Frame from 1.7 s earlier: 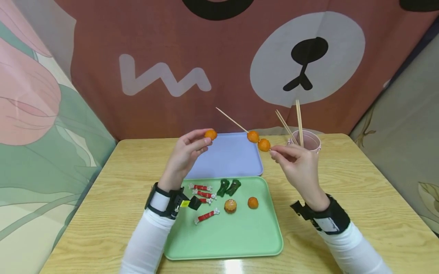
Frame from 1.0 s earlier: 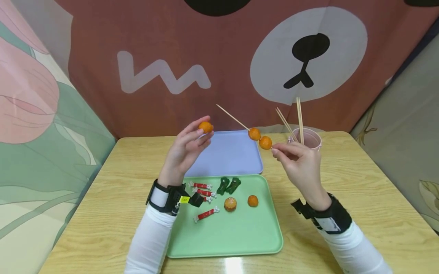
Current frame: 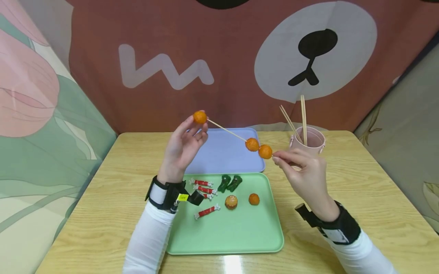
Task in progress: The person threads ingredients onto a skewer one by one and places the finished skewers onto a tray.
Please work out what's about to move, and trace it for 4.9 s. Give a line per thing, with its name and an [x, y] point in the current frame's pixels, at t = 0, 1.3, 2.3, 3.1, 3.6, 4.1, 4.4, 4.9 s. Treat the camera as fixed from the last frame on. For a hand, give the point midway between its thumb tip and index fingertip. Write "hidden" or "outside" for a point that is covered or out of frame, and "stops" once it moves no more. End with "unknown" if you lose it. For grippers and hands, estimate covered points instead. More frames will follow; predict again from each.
orange ball: [200, 117] [205, 118] [218, 124] [229, 131] [235, 135] [238, 137] [239, 137] [246, 132]
left hand: [197, 115] [203, 117] [216, 124] [228, 131] [234, 135] [237, 136] [238, 136] [243, 140]
right hand: [277, 159] [275, 159] [270, 162] [270, 164] [270, 164] [270, 164] [270, 164] [277, 160]

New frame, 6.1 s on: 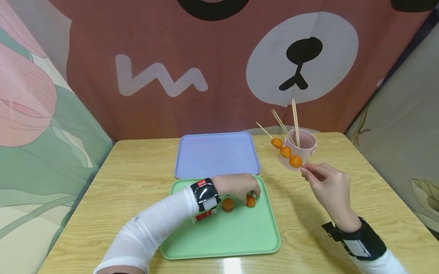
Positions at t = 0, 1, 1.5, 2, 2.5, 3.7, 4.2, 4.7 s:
wooden skewer with orange balls: [281, 147] [274, 139] [269, 134] [266, 131] [257, 129] [237, 146] stops
orange ball: [277, 143] [270, 134] [264, 129] [262, 126] [253, 125] [234, 145] stops
orange ball: [251, 202] [251, 185] [241, 168] [230, 154] [218, 142] [198, 126] [198, 126] [203, 129]
left hand: [253, 202] [254, 187] [244, 168] [232, 152] [220, 138] [194, 126] [195, 126] [202, 128]
right hand: [305, 169] [298, 160] [294, 155] [290, 153] [282, 152] [269, 167] stops

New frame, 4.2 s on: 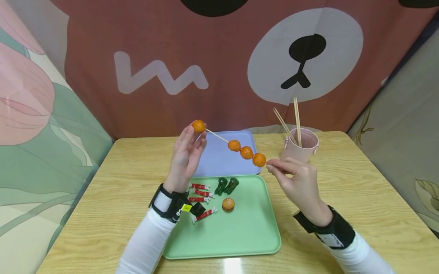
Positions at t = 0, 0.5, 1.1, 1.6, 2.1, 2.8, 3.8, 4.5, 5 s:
wooden skewer with orange balls: [236, 146] [236, 146] [235, 147] [234, 148] [234, 149] [235, 150] [234, 152] [237, 157] [246, 150]
orange ball: [234, 145] [234, 145] [233, 146] [232, 146] [232, 147] [232, 148] [231, 150] [234, 153] [244, 145]
orange ball: [198, 126] [204, 128] [210, 132] [212, 133] [215, 134] [218, 137] [220, 142] [226, 143] [239, 137]
left hand: [196, 125] [202, 128] [209, 131] [211, 132] [214, 134] [216, 138] [219, 142] [226, 144] [206, 139]
right hand: [270, 167] [269, 167] [268, 169] [266, 170] [266, 171] [266, 172] [262, 174] [259, 183] [259, 174]

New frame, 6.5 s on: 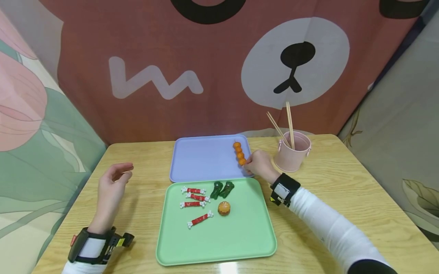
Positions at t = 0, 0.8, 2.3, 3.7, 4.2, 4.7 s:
left hand: [131, 167] [134, 167] [157, 158] [194, 148] [194, 149] [199, 140]
right hand: [248, 169] [244, 171] [256, 144] [280, 123] [281, 124] [287, 119]

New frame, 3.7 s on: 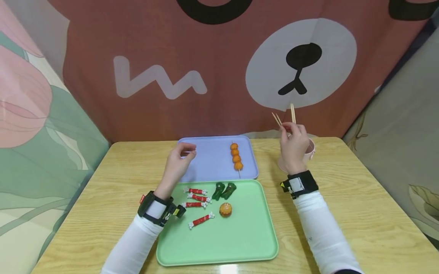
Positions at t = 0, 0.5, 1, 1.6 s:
wooden skewer: [283, 126] [286, 131] [290, 130] [295, 130]
left hand: [197, 149] [197, 149] [202, 141] [219, 125]
right hand: [285, 125] [285, 126] [291, 120] [306, 117]

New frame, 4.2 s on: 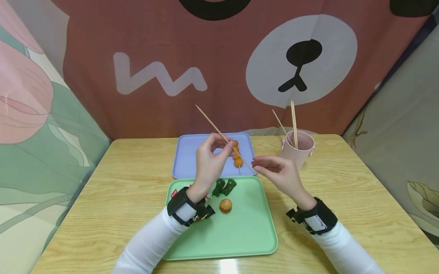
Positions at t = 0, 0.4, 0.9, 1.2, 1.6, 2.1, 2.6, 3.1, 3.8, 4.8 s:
wooden skewer: [225, 139] [225, 141] [234, 138] [246, 136] [256, 139] [259, 142] [256, 139] [249, 131] [234, 138] [228, 143]
miniature toy burger: [226, 205] [226, 205] [226, 205] [226, 205] [226, 205] [226, 204] [229, 196] [214, 165] [187, 135] [182, 127]
left hand: [234, 142] [233, 144] [235, 156] [236, 177] [232, 200] [230, 208] [232, 198] [216, 165] [186, 133] [180, 124]
right hand: [258, 165] [257, 172] [266, 166] [276, 163] [287, 167] [290, 169] [289, 164] [284, 157] [276, 157] [272, 160]

